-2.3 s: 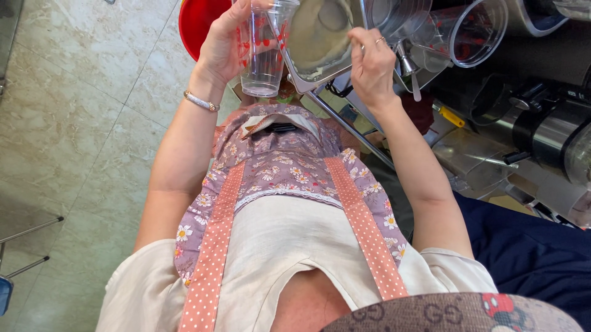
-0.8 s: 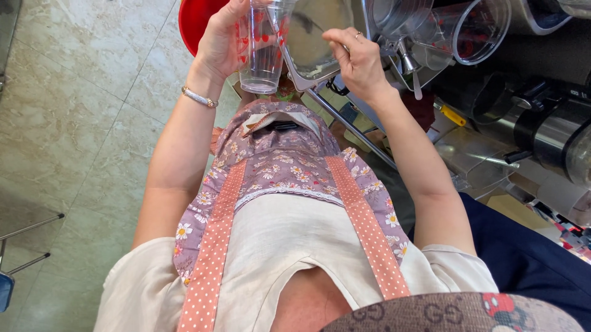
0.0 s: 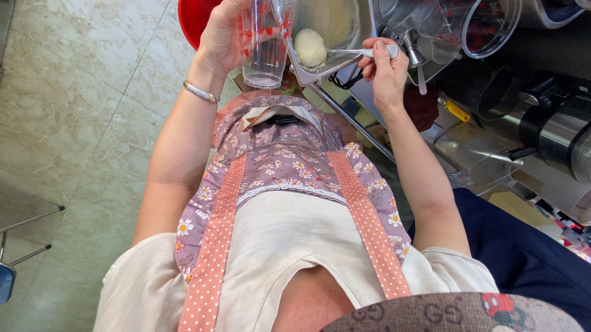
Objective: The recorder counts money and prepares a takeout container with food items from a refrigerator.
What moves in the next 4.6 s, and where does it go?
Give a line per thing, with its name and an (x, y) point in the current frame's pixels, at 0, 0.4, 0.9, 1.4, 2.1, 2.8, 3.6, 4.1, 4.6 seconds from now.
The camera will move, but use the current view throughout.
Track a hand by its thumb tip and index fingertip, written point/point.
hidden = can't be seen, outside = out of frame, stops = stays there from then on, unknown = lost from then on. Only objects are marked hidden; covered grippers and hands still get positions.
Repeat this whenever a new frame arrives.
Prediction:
clear plastic cup with red print: (266, 41) (255, 33) outside (309, 14) (282, 68) (280, 38) outside hidden hidden
small metal ladle: (340, 52) (406, 29) (396, 60) (463, 25) (332, 56) (403, 36) (495, 15) (351, 70) (351, 67)
left hand: outside (270, 54)/outside (345, 52)/outside (314, 68)/outside (282, 105)/(284, 46) (284, 87)/outside (344, 9)/outside unknown
right hand: (378, 43)/(365, 44) (463, 46)/(443, 45) (389, 111)/(393, 102) (506, 91)/(494, 69) (349, 65)/(345, 58) (462, 78)/(445, 66) (537, 68)/(527, 39) (382, 78)/(375, 79) (368, 66)/(364, 71)

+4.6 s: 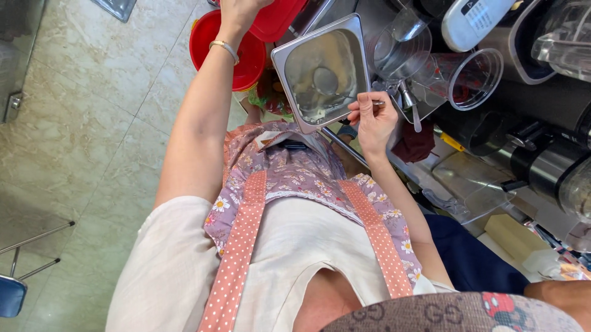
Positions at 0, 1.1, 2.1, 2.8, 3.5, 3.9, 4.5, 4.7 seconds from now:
clear plastic cup with red print: (460, 78) (460, 78) (470, 67) (276, 138) (285, 142) (313, 90) (304, 96) (272, 118)
small metal ladle: (347, 93) (329, 51) hidden (313, 91) (334, 91) (393, 97) (423, 90) (361, 81)
left hand: outside (279, 64)/(273, 29) (446, 84)/(463, 18) (272, 156)/(281, 109) (281, 162)/(290, 110) (321, 104)/(306, 25) (314, 108)/(297, 36) (280, 136)/(280, 75)
right hand: (363, 93)/(359, 96) (333, 78)/(323, 66) (341, 101)/(341, 85) (333, 104)/(327, 95) (366, 98)/(356, 94) (417, 151)/(414, 135) (465, 144)/(453, 127) (401, 94)/(389, 91)

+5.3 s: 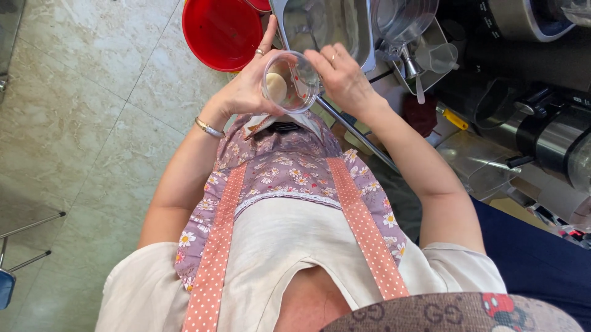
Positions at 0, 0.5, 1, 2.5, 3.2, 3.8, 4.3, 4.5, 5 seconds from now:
clear plastic cup with red print: (289, 82) (289, 84) (290, 82) (226, 64) (314, 36) (314, 64) (314, 105) stops
small metal ladle: (313, 39) (351, 39) (336, 70) (340, 74) (415, 50) (335, 21) outside outside (363, 14)
square stainless steel pan: (325, 26) (325, 26) (325, 26) (323, 49) (408, 28) outside outside outside outside
left hand: (282, 114)/(297, 62) (284, 115)/(295, 63) (285, 113)/(294, 62) (250, 89)/(211, 32) (318, 64)/outside (270, 72)/outside (289, 70)/outside (291, 76)/outside (273, 72)/outside
right hand: (327, 60)/(320, 46) (350, 68)/(346, 55) (372, 69)/(360, 68) (364, 77)/(362, 78) (458, 69)/(452, 65) (389, 5)/outside outside outside (349, 50)/(344, 42)

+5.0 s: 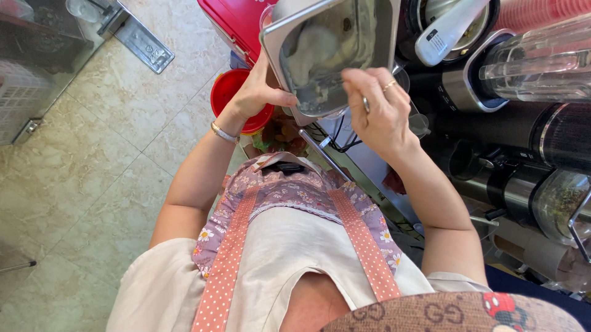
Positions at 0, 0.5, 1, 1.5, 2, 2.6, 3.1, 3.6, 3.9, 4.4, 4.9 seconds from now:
small metal ladle: (357, 60) (335, 69) (323, 86) (366, 99) (349, 100) (358, 53) (317, 69) (328, 80) (372, 45) (321, 62) (373, 40)
square stainless steel pan: (332, 51) (330, 57) (321, 80) (275, 89) (266, 89) (313, 64) (328, 59) (326, 56) (330, 56) (350, 49) (331, 53)
left hand: (292, 103)/(280, 22) (295, 94)/(280, 18) (292, 81)/(285, 51) (257, 91)/(240, 58) (253, 101)/(225, 58) (303, 110)/(257, 36) (293, 102)/(284, 39) (292, 101)/(280, 30) (306, 106)/(267, 24) (308, 102)/(286, 19) (306, 107)/(269, 25)
right hand: (349, 84)/(346, 74) (345, 100)/(341, 85) (331, 93)/(326, 93) (393, 120)/(384, 116) (366, 120)/(362, 115) (352, 54)/(364, 56) (326, 92)/(332, 88) (338, 94)/(342, 88) (395, 35)/(398, 43) (320, 110)/(316, 99) (407, 40)/(407, 44)

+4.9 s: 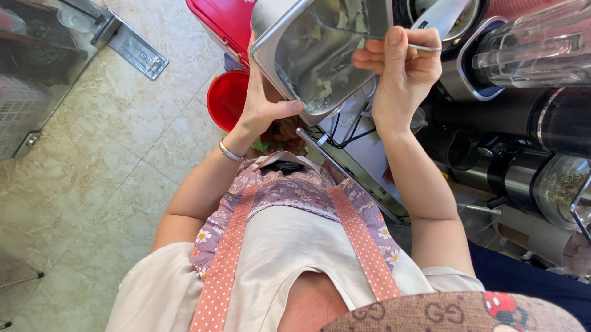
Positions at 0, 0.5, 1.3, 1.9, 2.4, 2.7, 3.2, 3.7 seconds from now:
small metal ladle: (362, 35) (302, 69) (313, 62) (315, 71) (340, 45) (333, 57) (333, 86) (343, 102)
square stainless steel pan: (321, 51) (317, 49) (313, 59) (311, 56) (310, 54) (314, 58) (309, 89) (254, 108)
left hand: (299, 106)/(258, 26) (272, 91)/(261, 13) (280, 81)/(258, 12) (281, 79)/(255, 10) (286, 84)/(258, 13) (287, 90)/(252, 10) (274, 76)/(279, 69) (220, 104)/(221, 99)
right hand: (396, 33)/(396, 37) (317, 119)/(304, 104) (332, 105)/(320, 92) (332, 108)/(322, 95) (339, 91)/(333, 79) (336, 96)/(329, 80) (343, 82)/(333, 88) (346, 131)/(342, 127)

